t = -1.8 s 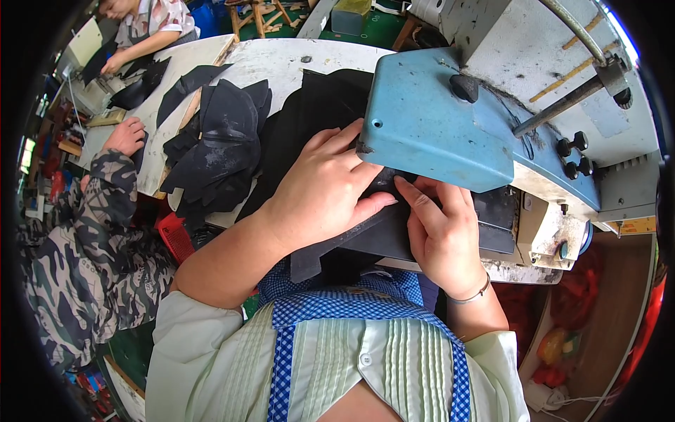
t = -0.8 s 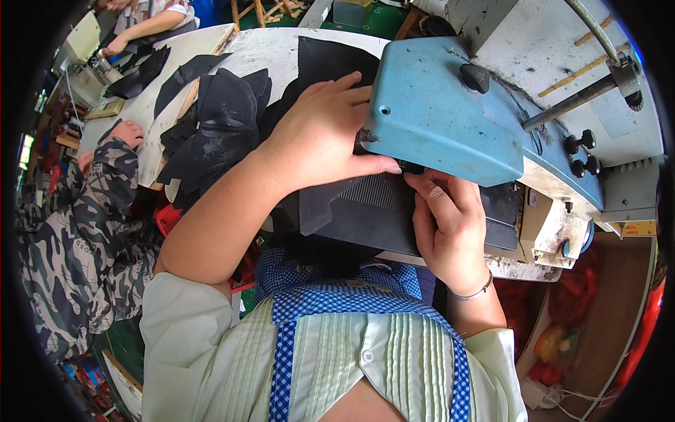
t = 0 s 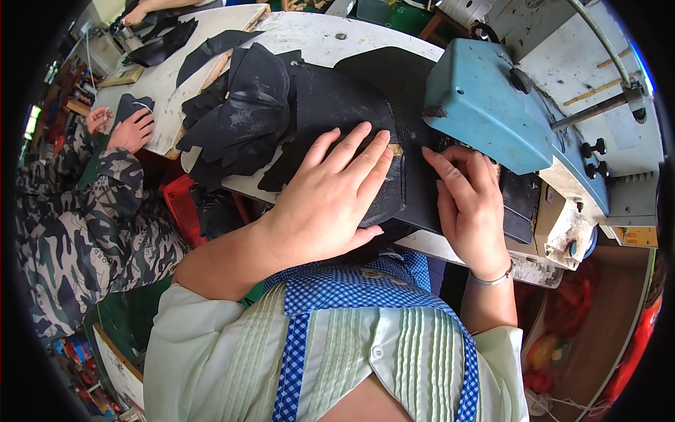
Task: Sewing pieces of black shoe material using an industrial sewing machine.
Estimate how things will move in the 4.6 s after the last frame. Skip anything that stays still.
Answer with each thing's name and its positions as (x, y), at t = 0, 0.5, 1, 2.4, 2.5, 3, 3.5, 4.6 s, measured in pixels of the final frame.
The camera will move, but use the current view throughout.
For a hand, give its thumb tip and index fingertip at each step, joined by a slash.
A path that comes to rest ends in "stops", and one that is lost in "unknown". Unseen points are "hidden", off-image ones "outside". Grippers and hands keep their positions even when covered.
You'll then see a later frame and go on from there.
black shoe upper piece: (343, 153) (351, 159) (329, 260) (339, 231) (339, 231) (339, 231) (339, 231) hidden
black shoe upper piece: (248, 103) (248, 103) (248, 103) (248, 103) (248, 103) (264, 101) (224, 86) (394, 189)
left hand: (372, 229)/(386, 155) (373, 220)/(389, 154) (274, 269)/(304, 218) (283, 139)/(278, 139) (343, 163)/(338, 158) (255, 96)/(238, 91) (199, 78)/(196, 76) (394, 191)/(419, 167)
right hand: (446, 187)/(430, 155) (425, 182)/(403, 151) (407, 252)/(407, 229) (411, 275)/(403, 258) (411, 270)/(415, 263) (420, 273)/(417, 254) (422, 265)/(421, 247) (448, 204)/(441, 176)

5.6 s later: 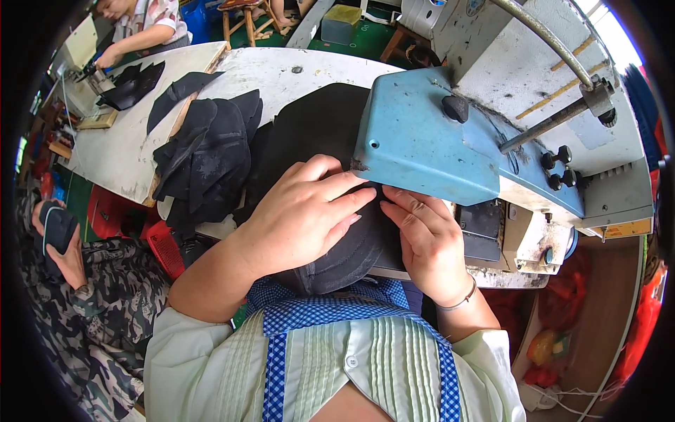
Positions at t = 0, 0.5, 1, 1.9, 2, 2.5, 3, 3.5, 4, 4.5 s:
black shoe upper piece: (335, 227) (339, 228) (338, 223) (333, 213) (331, 213) (326, 203) (323, 199) (319, 194) (319, 187) (322, 184)
left hand: (348, 218)/(368, 195) (349, 204)/(367, 181) (348, 195)/(354, 173) (341, 208)/(362, 184) (341, 209)/(360, 184) (349, 217)/(366, 190) (355, 219)/(360, 205) (367, 227)/(368, 193) (375, 225)/(376, 172) (374, 216)/(377, 162)

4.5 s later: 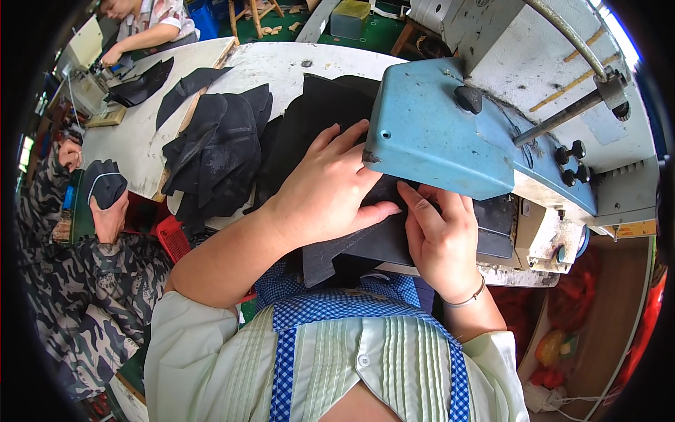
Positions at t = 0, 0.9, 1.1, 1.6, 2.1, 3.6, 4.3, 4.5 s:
black shoe upper piece: (332, 177) (322, 136) (311, 178) (303, 248) (282, 233) (313, 251) stops
black shoe upper piece: (225, 140) (225, 140) (225, 140) (225, 140) (225, 140) (219, 173) (200, 181) (236, 128)
left hand: (385, 210)/(388, 156) (368, 164)/(357, 112) (343, 263)/(336, 185) (191, 274)/(217, 265) (195, 203)/(218, 201) (144, 181)/(156, 159) (169, 219)/(167, 206) (230, 188)/(219, 171)
right hand: (412, 214)/(405, 186) (417, 207)/(415, 192) (417, 208)/(417, 199) (327, 277)/(337, 260) (374, 297)/(380, 303) (368, 272)/(366, 244) (305, 290)/(293, 248) (314, 297)/(302, 266)

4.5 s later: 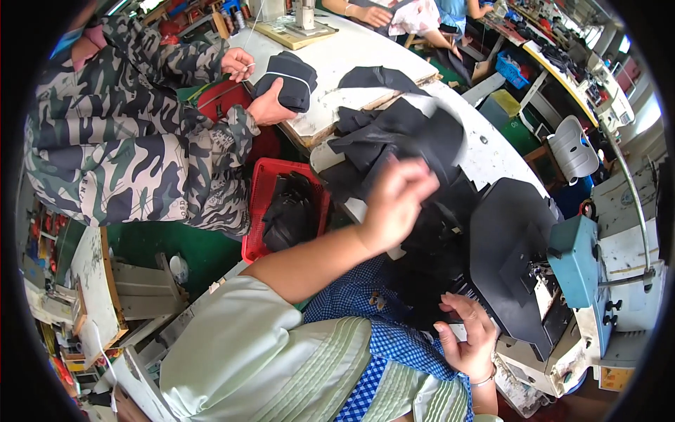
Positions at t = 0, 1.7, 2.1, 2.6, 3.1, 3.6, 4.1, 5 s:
black shoe upper piece: (427, 153) (461, 296) (440, 322) (463, 294) (460, 295) (461, 303) (467, 289) (451, 298)
left hand: (423, 200)/(436, 185) (445, 288)/(473, 269) (436, 274)/(453, 261) (295, 88)/(277, 58) (282, 88)/(271, 72) (401, 120)/(394, 99) outside (468, 302)/(495, 285)
right hand: (433, 324)/(448, 296) (461, 313)/(462, 302) (487, 348)/(500, 315) (505, 324)/(498, 291) (503, 325)/(496, 294) (502, 330)/(501, 303) (500, 332)/(501, 309) (508, 322)/(519, 291)

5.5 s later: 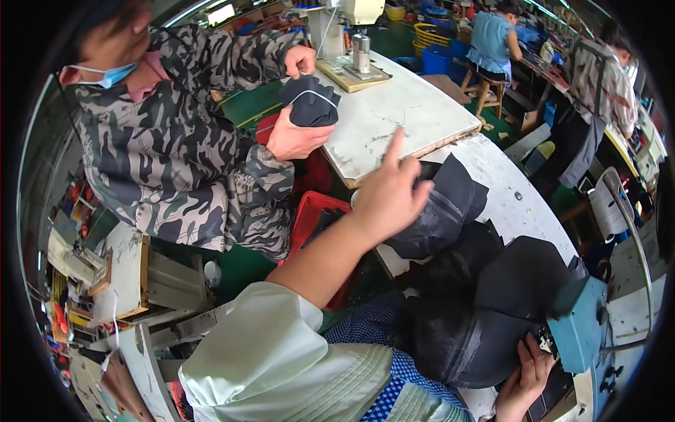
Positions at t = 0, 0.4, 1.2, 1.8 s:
left hand: (425, 193)/(412, 182) (351, 119)/(330, 112) (288, 109)/(291, 88) (488, 333)/(507, 315)

